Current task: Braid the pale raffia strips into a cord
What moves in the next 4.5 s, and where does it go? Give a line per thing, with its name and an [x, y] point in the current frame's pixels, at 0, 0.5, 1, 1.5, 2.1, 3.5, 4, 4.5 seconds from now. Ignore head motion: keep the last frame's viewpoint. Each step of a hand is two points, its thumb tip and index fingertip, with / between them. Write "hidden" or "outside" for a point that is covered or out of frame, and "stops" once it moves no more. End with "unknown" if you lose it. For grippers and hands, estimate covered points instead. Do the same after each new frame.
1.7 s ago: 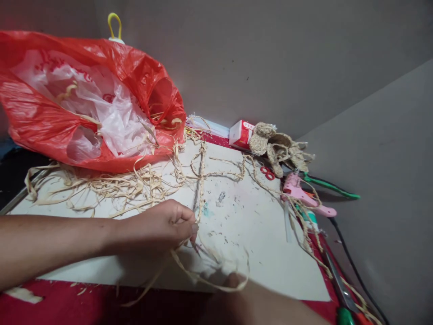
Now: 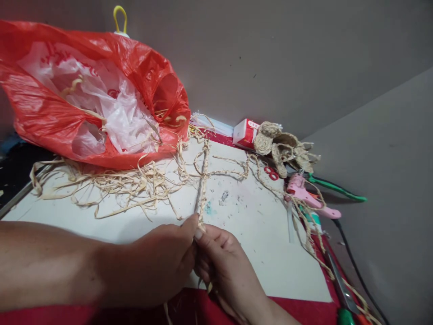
left hand: [207, 252]/[205, 257] [203, 233]/[194, 245] [195, 227]/[184, 239] [200, 227]/[189, 237] [200, 232]/[188, 243] [215, 237]/[199, 250] [196, 235]/[186, 247] [199, 240]/[198, 265]
right hand: [195, 226]/[200, 253] [199, 228]/[200, 249] [203, 231]/[208, 253] [199, 232]/[208, 254] [205, 241]/[213, 261] [228, 224]/[216, 236] [199, 227]/[207, 256] [195, 228]/[208, 260]

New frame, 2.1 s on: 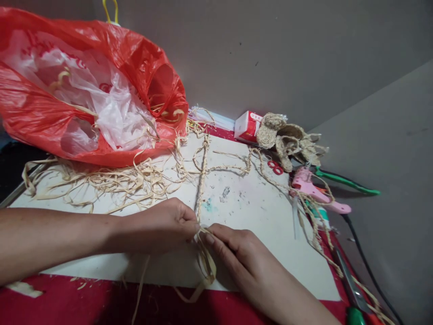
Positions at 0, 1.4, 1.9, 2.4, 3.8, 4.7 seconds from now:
left hand: [198, 231]/[186, 242] [213, 236]/[197, 249] [194, 234]/[184, 247] [196, 240]/[195, 266] [190, 230]/[181, 245] [195, 236]/[182, 248]
right hand: [203, 240]/[212, 261] [226, 222]/[215, 234] [196, 226]/[205, 256] [192, 227]/[207, 260] [193, 233]/[202, 259] [198, 245]/[211, 274]

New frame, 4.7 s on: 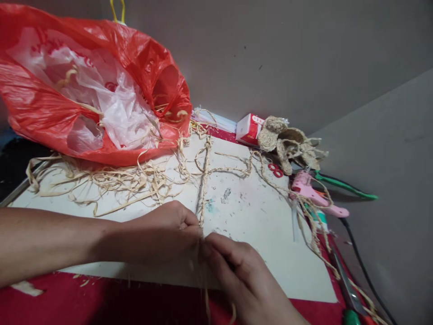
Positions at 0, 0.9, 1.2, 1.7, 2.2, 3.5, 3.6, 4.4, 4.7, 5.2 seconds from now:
short thin raffia offcut: hidden hidden [255, 288] [225, 266] [258, 209] stops
left hand: [198, 236]/[185, 247] [202, 239]/[193, 254] [204, 238]/[195, 252] [204, 238]/[189, 253] [200, 236]/[188, 249] [197, 240]/[187, 259] [205, 247]/[194, 262] [199, 228]/[197, 232] [208, 238]/[197, 256] [182, 198]/[169, 206]
right hand: [202, 244]/[213, 274] outside [243, 268]/[224, 256] [200, 238]/[207, 256] [318, 210]/[317, 206] [197, 229]/[201, 257] [197, 231]/[202, 258] [201, 236]/[202, 255] [202, 236]/[197, 255] [206, 239]/[203, 257]

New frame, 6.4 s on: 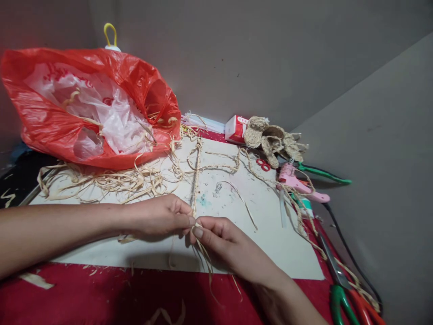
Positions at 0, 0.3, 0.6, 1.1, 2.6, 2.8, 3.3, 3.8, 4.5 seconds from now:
braided raffia cord: [195, 191] [195, 192] [195, 193] [196, 194] [193, 195] [192, 199] [182, 194] [185, 192] [192, 194]
left hand: [196, 226]/[192, 242] [197, 222]/[190, 239] [198, 225]/[190, 244] [202, 223]/[194, 238] [194, 228]/[192, 239] [191, 230]/[191, 240] [191, 231]/[189, 239] [187, 236]/[183, 238] [184, 230]/[185, 234]
right hand: [193, 227]/[190, 245] [198, 223]/[199, 239] [193, 227]/[192, 248] [195, 236]/[192, 253] [220, 192]/[216, 190] [188, 164]/[188, 168] [152, 123]/[157, 136] [155, 118]/[158, 128] [159, 120]/[158, 118]

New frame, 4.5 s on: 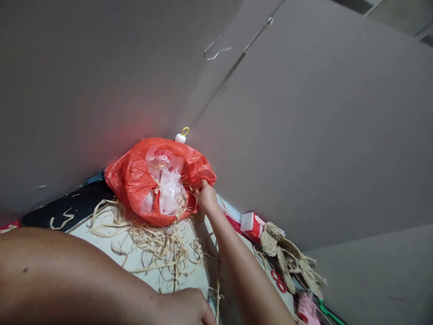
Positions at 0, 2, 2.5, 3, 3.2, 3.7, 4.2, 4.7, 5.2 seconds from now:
braided raffia cord: [218, 289] [225, 292] [225, 292] [232, 296] [232, 297] [228, 297] stops
right hand: [197, 188]/[196, 185] outside outside outside unknown

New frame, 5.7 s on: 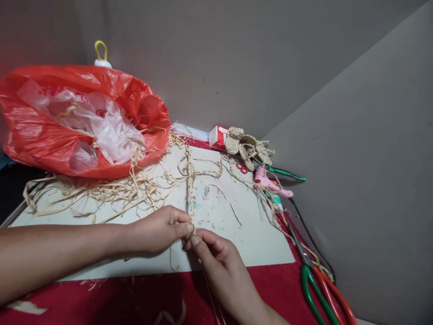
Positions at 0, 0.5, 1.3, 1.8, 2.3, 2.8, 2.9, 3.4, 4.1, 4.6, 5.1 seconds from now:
left hand: [197, 230]/[190, 245] [199, 231]/[188, 248] [194, 230]/[187, 243] [188, 231]/[188, 247] [187, 238]/[187, 254] [184, 242]/[184, 247] [185, 228]/[183, 234] [193, 234]/[185, 247] [195, 230]/[187, 247] [191, 233]/[187, 249] [193, 233]/[184, 250]
right hand: [192, 235]/[187, 252] [195, 241]/[186, 242] [193, 227]/[189, 238] [188, 226]/[197, 248] [184, 225]/[191, 255] [187, 228]/[186, 249] [188, 228]/[186, 247] [191, 232]/[194, 252] [191, 237]/[199, 255] [193, 234]/[192, 256] [188, 249]/[187, 259]

